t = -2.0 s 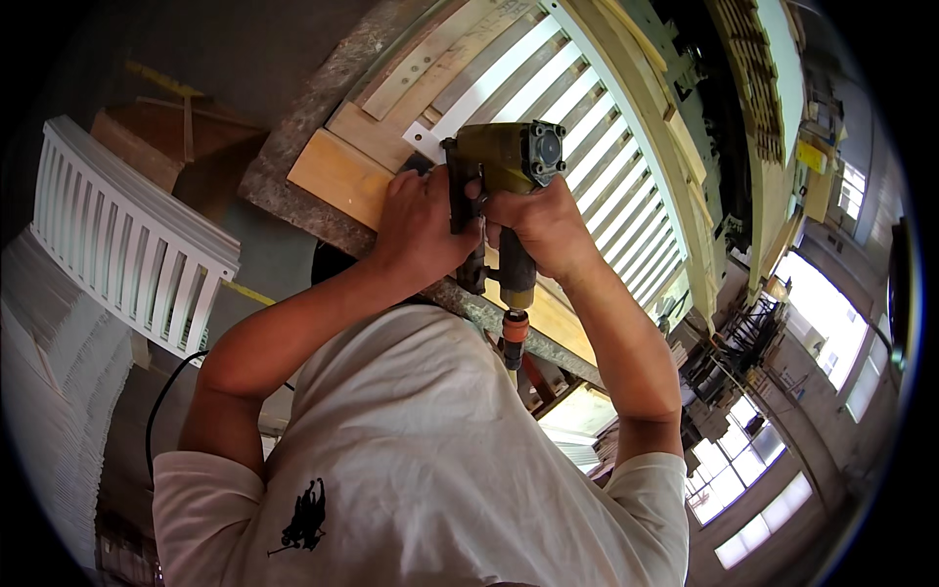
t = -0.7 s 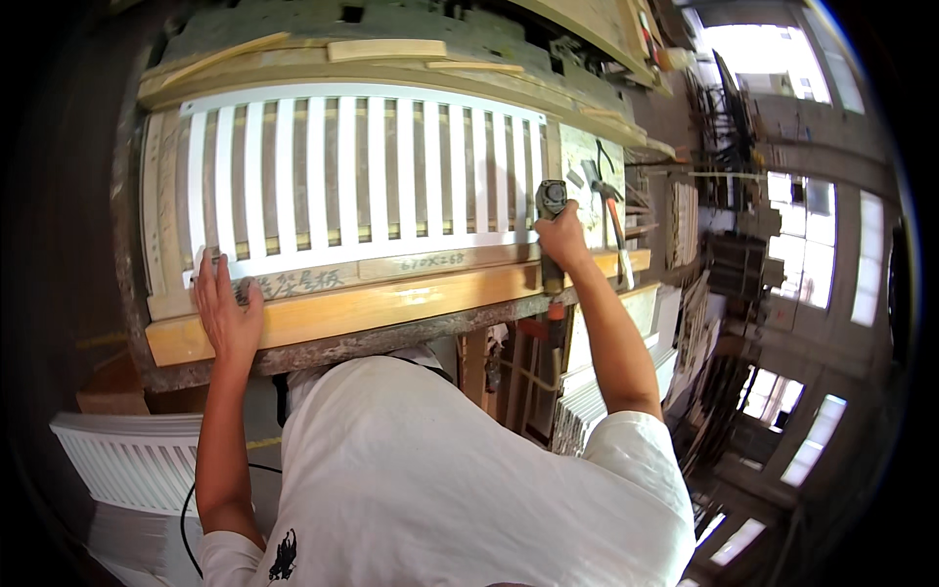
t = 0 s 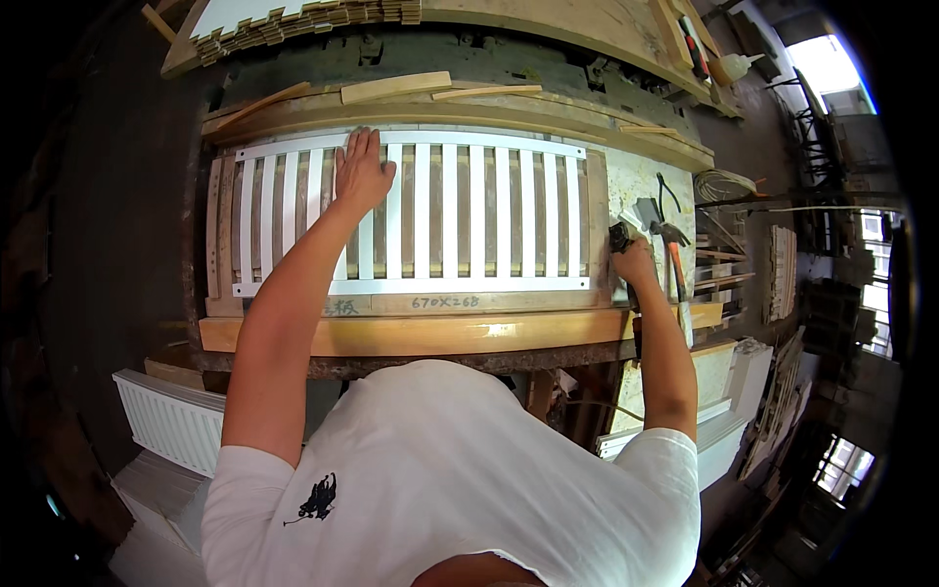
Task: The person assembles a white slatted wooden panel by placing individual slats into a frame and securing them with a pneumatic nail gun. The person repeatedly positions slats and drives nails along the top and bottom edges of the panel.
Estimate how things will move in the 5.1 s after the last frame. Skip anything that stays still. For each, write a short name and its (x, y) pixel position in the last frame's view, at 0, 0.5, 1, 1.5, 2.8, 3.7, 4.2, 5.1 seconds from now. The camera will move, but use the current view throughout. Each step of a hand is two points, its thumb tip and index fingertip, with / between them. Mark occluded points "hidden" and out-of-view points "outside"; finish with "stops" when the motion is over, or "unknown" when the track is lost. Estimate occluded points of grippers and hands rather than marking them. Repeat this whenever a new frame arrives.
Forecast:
white slatted panel: (415, 213) (417, 210) (368, 233) (357, 252) (183, 450) (168, 419) stops
straight white rail: hidden hidden hidden hidden hidden hidden (657, 416) (652, 395)
left hand: (390, 161)/(373, 132) (396, 141)/(373, 121) (273, 229)/(212, 229) (272, 251)/(210, 245) (237, 473)/(244, 470) (202, 344)/(191, 329) (355, 254)/(355, 222) (510, 297)/(522, 276)
right hand: (616, 253)/(637, 241) (583, 203)/(602, 176) (569, 184)/(582, 165) (595, 210)/(615, 207) (229, 396)/(240, 396) (364, 420)/(343, 392) (671, 413)/(680, 417) (676, 408)/(665, 405)

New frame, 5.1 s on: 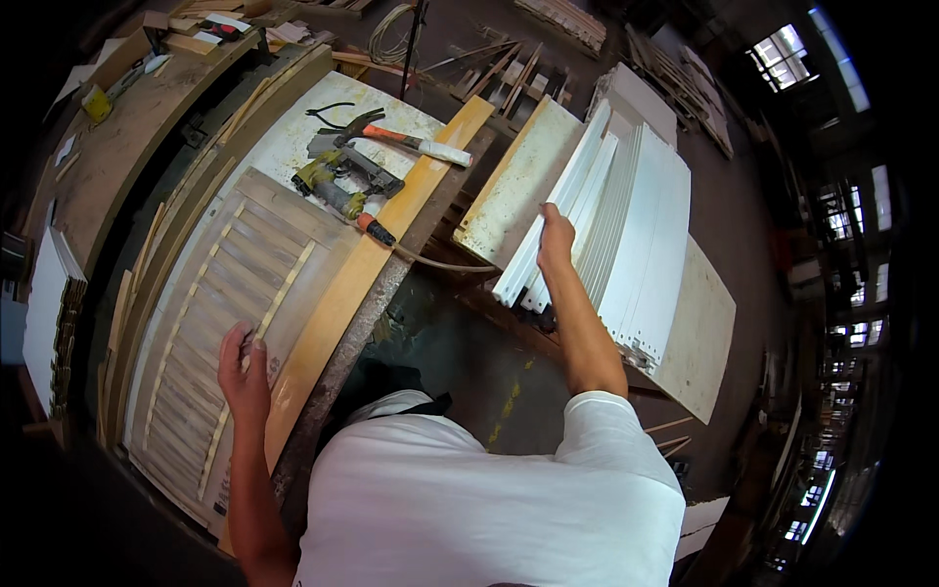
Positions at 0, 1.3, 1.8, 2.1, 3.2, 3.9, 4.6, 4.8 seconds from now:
curved white rail: (555, 205) (128, 300) (131, 291) stops
straight white rail: (563, 210) (427, 141) (322, 340) (307, 363) (315, 375) stops
bundle of white slats: hidden hidden hidden hidden (167, 325) (258, 259) (247, 287) (246, 294)
left hand: (258, 344)/(249, 323) (125, 332)/(109, 319) (253, 406)/(229, 392) (244, 422)/(238, 417) (175, 361)/(180, 354) (265, 251)/(255, 258) (248, 279)/(231, 287) (244, 287)/(230, 294)
right hand: (545, 205)/(539, 215) (362, 338)/(373, 323) (314, 327)/(288, 318) (279, 343)/(262, 340) (193, 363)/(200, 344) (288, 228)/(286, 219) (284, 277)/(271, 262) (271, 291)/(254, 271)

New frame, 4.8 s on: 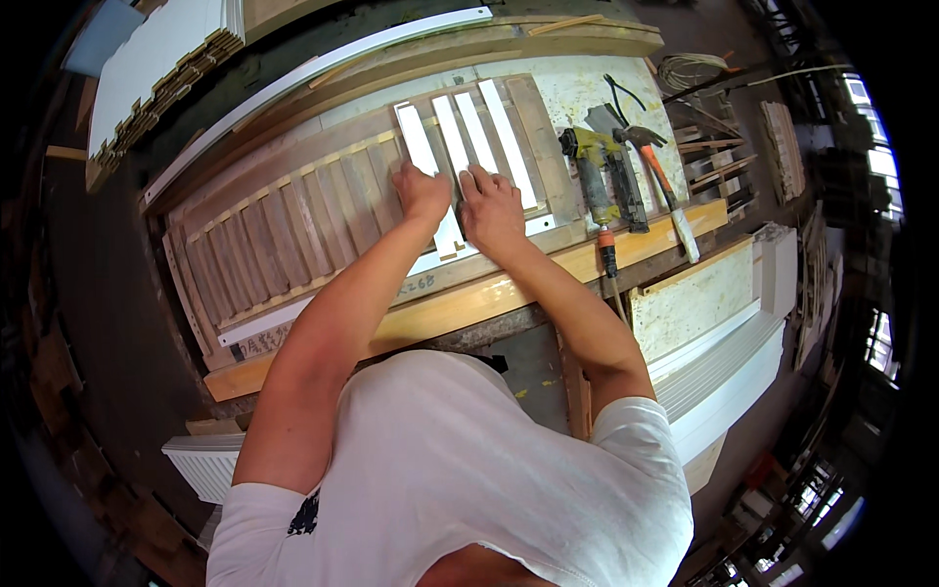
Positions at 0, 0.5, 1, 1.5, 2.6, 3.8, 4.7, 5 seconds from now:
bundle of white slats: (428, 179) (399, 188) (381, 193) (369, 205) (349, 205) stops
bundle of white slats: hidden hidden hidden hidden hidden (241, 29) (310, 251) (292, 228)
left hand: (439, 176)/(412, 165) (406, 183)/(393, 174) (393, 190)/(380, 181) (380, 202)/(369, 189) (379, 187)/(354, 152) (426, 259)/(417, 215) (337, 258)/(340, 255) (310, 235)/(305, 234)
right hand: (468, 206)/(467, 174) (499, 178)/(513, 147) (426, 214)/(429, 187) (409, 218)/(418, 179) (390, 257)/(388, 217) (250, 7)/(264, 24) (348, 279)/(355, 276) (353, 238)/(359, 235)

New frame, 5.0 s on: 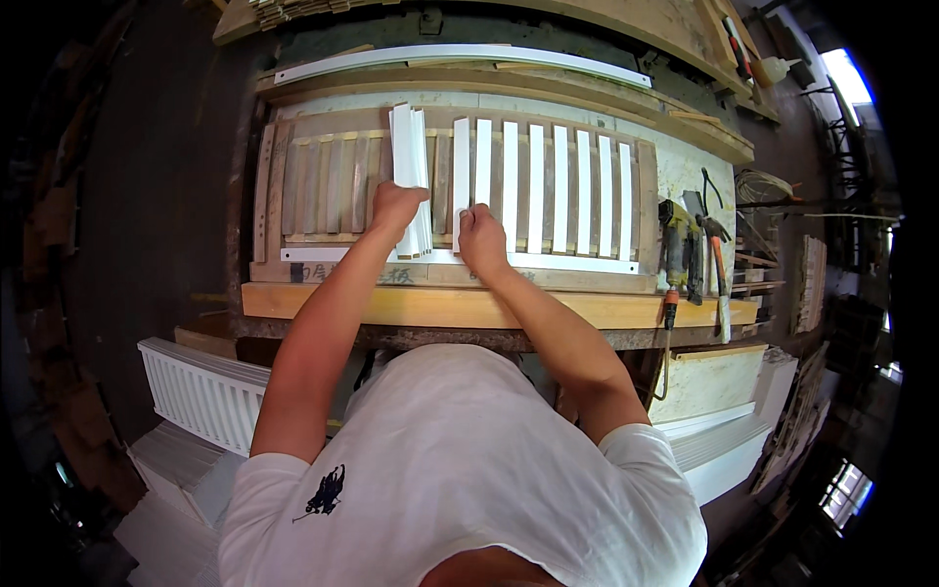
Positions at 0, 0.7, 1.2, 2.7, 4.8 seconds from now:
bundle of white slats: (411, 179) (402, 177) (398, 177) (321, 174) (302, 175)
left hand: (426, 192)/(416, 191) (411, 189)/(386, 172) (401, 192)/(380, 173) (331, 189)/(315, 178) (297, 91)/(269, 84)
right hand: (466, 213)/(471, 214) (448, 216)/(458, 190) (412, 241)/(420, 203) (348, 249)/(346, 213) (643, 85)/(658, 86)

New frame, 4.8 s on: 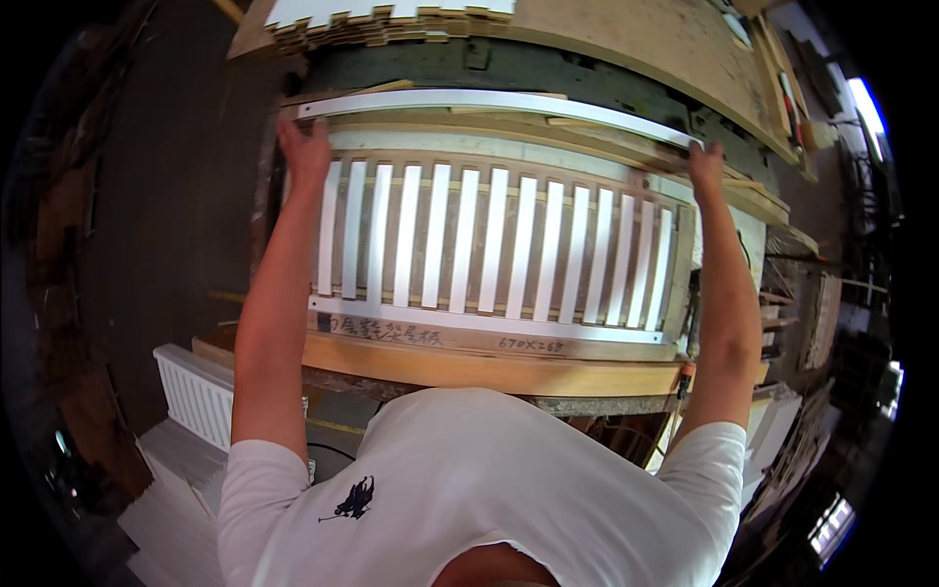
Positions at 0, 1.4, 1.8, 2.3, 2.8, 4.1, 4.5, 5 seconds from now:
curved white rail: (506, 100) (503, 165) stops
left hand: (320, 125)/(289, 113) (318, 162)/(313, 150) (324, 163)/(318, 152) (427, 207)/(412, 166) (510, 274)/(514, 229) (512, 268)/(513, 225) unknown
right hand: (686, 137)/(700, 136) (667, 198)/(670, 190) (664, 200)/(669, 194) (611, 236)/(646, 222) (607, 241)/(647, 226) (603, 235)/(647, 223) stops

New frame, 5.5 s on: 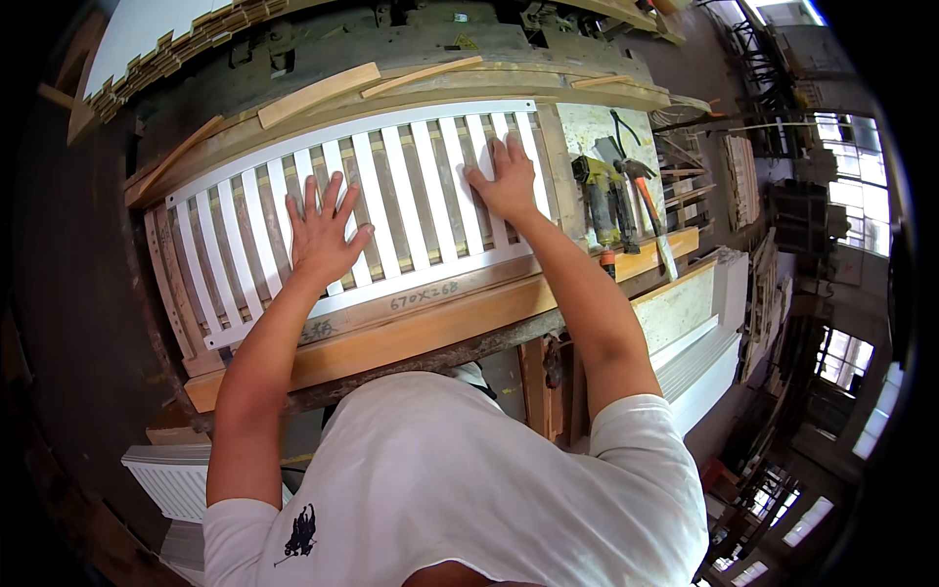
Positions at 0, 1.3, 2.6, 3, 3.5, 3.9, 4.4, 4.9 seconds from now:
pneumatic nail gun: (602, 197) (571, 148) (550, 147) (539, 147) (533, 146) (517, 145) (498, 147) (495, 148)
left hand: (364, 228)/(351, 186) (554, 162)/(546, 146) (539, 158)/(527, 149) (531, 161)/(514, 152) (524, 159)/(508, 152) (507, 163)/(492, 155) (489, 166)/(476, 154) (486, 167)/(470, 157)
right hand: (474, 167)/(504, 141) (562, 126)/(556, 129) (540, 133)/(532, 131) (530, 133)/(525, 129) (518, 132)/(519, 134) (497, 131)/(501, 135) (481, 139)/(475, 136) (472, 138)/(472, 138)

